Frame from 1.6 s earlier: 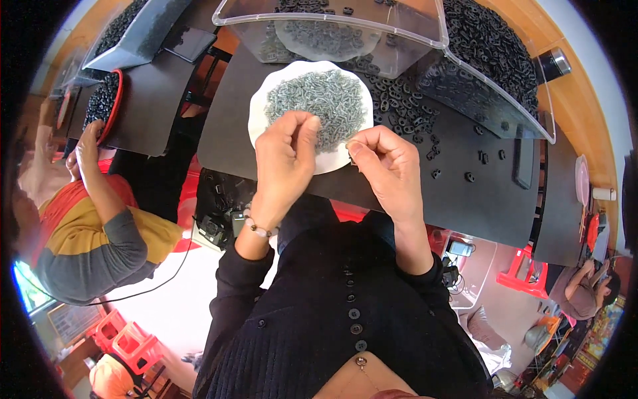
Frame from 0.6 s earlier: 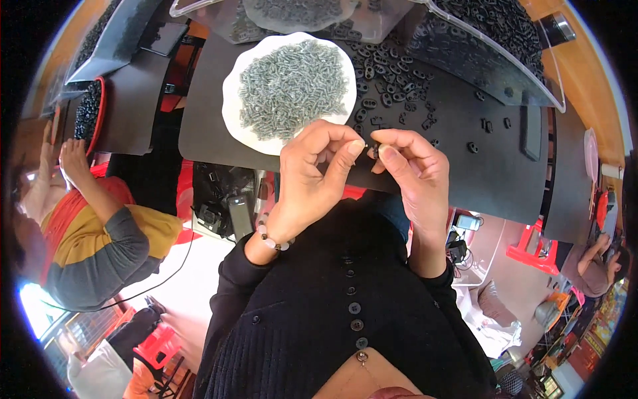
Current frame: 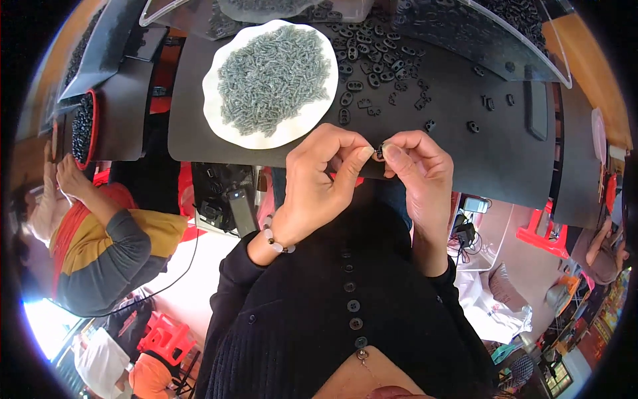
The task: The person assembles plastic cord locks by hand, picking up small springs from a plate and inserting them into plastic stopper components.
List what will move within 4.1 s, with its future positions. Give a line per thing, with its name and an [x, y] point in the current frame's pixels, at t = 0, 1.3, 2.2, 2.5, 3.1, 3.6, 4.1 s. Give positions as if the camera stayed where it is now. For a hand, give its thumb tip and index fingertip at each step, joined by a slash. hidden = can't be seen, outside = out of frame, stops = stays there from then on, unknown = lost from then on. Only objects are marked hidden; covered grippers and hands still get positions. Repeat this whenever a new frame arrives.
black plastic cord lock plunger: [379, 154] [373, 159] [373, 147] [398, 131] [405, 139] [393, 152] [382, 155]
left hand: [366, 150]/[362, 150] [362, 155]/[359, 155] [361, 148]/[364, 141] [355, 136]/[354, 131] [367, 146]/[364, 137] [370, 145]/[364, 144] [370, 150]/[364, 149]
right hand: [388, 149]/[386, 145] [381, 155]/[380, 156] [386, 145]/[382, 145] [407, 130]/[401, 130] [414, 138]/[409, 136] [400, 150]/[400, 150] [389, 156]/[388, 156]

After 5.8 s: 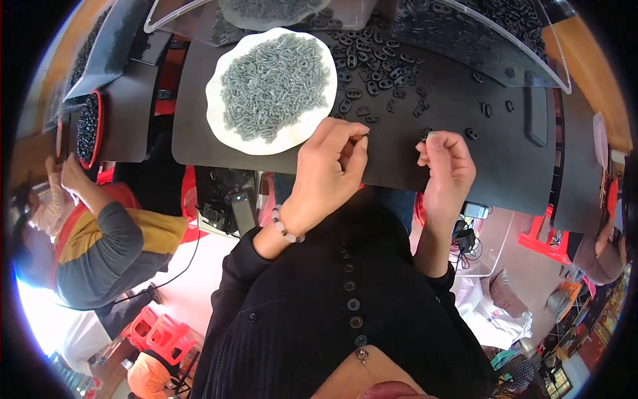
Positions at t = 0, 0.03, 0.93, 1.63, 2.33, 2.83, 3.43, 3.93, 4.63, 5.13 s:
black plastic cord lock plunger: [424, 139] [422, 139] [411, 143] [411, 146] [403, 147] [384, 160] [382, 160] [379, 160] [379, 164] [379, 155]
left hand: [362, 143]/[362, 131] [364, 143]/[363, 130] [371, 143]/[360, 127] [368, 145]/[363, 145] [371, 155]/[374, 155] [371, 150]/[374, 147] [371, 153]/[372, 152] [367, 153]/[369, 152] [373, 156]/[371, 154] [363, 151]/[371, 148]
right hand: [430, 138]/[427, 138] [430, 138]/[428, 138] [417, 141]/[417, 140] [417, 145]/[417, 143] [408, 146]/[408, 145] [392, 161]/[392, 160] [391, 161]/[391, 163] [389, 161]/[390, 163] [388, 163]/[388, 163] [387, 159]/[387, 158]

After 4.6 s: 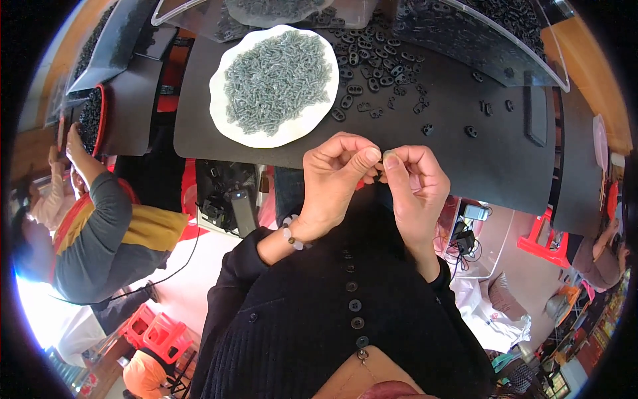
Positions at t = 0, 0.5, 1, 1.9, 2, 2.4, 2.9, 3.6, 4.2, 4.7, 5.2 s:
black plastic cord lock plunger: [381, 160] [380, 151] [377, 157] [370, 163] [372, 160] [373, 148] [371, 149] [410, 147] [434, 146] stops
small metal spring: hidden hidden hidden hidden hidden hidden [366, 146] [405, 140] [430, 140] stops
left hand: [375, 151]/[373, 149] [365, 146]/[373, 144] [370, 149]/[372, 149] [365, 152]/[363, 150] [365, 152]/[363, 149] [349, 138]/[363, 134] [357, 143]/[363, 144] [363, 127]/[365, 112] [375, 93]/[367, 75] [373, 87]/[373, 78] [365, 107]/[376, 96]
right hand: [389, 158]/[390, 158] [389, 154]/[389, 154] [386, 154]/[386, 154] [379, 158]/[379, 156] [380, 156]/[380, 155] [384, 150]/[381, 148] [381, 150]/[381, 150] [417, 150]/[415, 148] [441, 150]/[440, 149] stops

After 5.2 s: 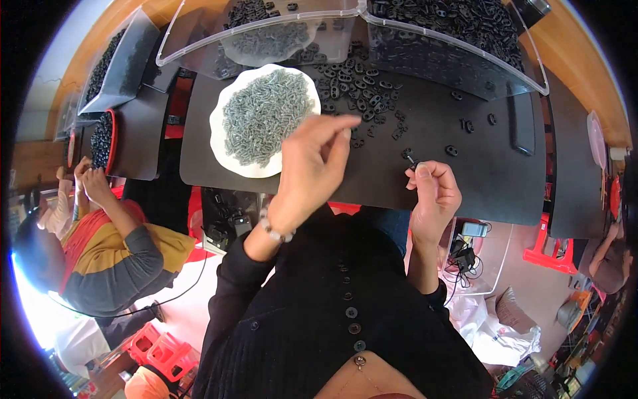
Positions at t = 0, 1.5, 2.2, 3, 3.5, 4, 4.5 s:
black plastic cord lock plunger: [414, 167] [411, 167] [366, 198] [373, 170] [364, 142] [374, 137] [350, 132]
small metal spring: [411, 161] [407, 161] [358, 195] hidden hidden hidden hidden
black oval cord lock housing: hidden [336, 174] [316, 192] [315, 170] [322, 158] [283, 165] [240, 174]
left hand: [344, 137]/[354, 126] [355, 185]/[350, 167] [346, 204]/[343, 177] [343, 184]/[340, 161] [348, 171]/[343, 152] [349, 179]/[345, 160] [315, 176]/[309, 159]
right hand: [420, 169]/[418, 168] [418, 168]/[416, 170] [373, 196]/[373, 197] [381, 169]/[381, 171] [370, 144]/[373, 145] [382, 134]/[380, 137] [353, 126]/[351, 114]

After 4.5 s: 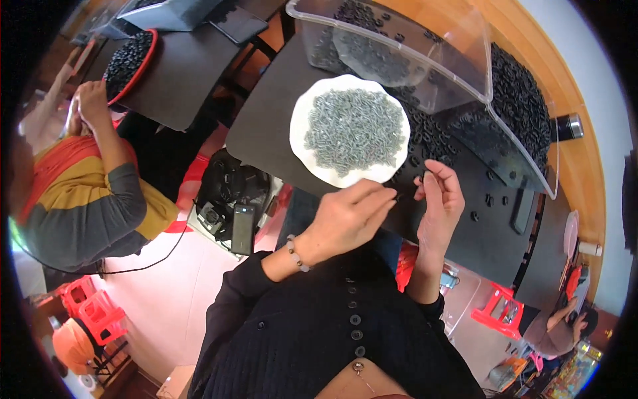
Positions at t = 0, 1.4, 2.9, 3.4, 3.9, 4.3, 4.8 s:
black plastic cord lock plunger: [423, 179] [401, 192] hidden hidden [382, 190] [385, 203] [380, 209]
small metal spring: hidden hidden hidden hidden [373, 188] [379, 203] [382, 211]
left hand: [386, 204]/[391, 189] [378, 168]/[380, 161] [368, 172]/[365, 175] [345, 156]/[345, 158] [362, 191]/[361, 189] [371, 206]/[371, 200] [368, 212]/[367, 208]
right hand: [429, 175]/[428, 165] [408, 188]/[402, 181] [377, 178]/[380, 180] [382, 162]/[382, 153] [389, 190]/[387, 179] [391, 203]/[390, 198] [385, 207]/[387, 203]

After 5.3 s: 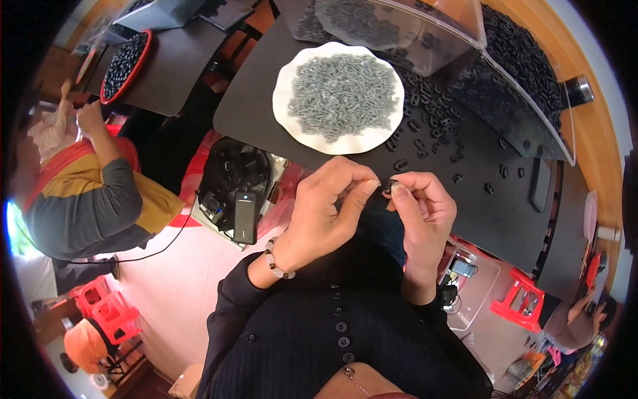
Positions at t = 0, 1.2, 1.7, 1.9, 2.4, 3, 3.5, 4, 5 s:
black plastic cord lock plunger: [389, 188] [388, 201] [397, 190] [400, 190] [396, 192] [402, 195] [399, 197] [402, 197] [406, 191]
small metal spring: [381, 186] hidden [392, 190] [394, 190] [393, 190] hidden hidden hidden [401, 189]
left hand: [370, 186]/[370, 181] [378, 194]/[380, 195] [389, 188]/[390, 187] [389, 186]/[393, 186] [390, 185]/[391, 185] [394, 191]/[396, 191] [391, 191]/[392, 191] [394, 194]/[394, 193] [394, 186]/[399, 186]
right hand: [397, 187]/[396, 179] [394, 203]/[398, 199] [406, 193]/[404, 192] [409, 191]/[408, 190] [404, 194]/[405, 192] [407, 198]/[411, 196] [405, 200]/[409, 198] [406, 201]/[410, 199] [414, 195]/[415, 192]

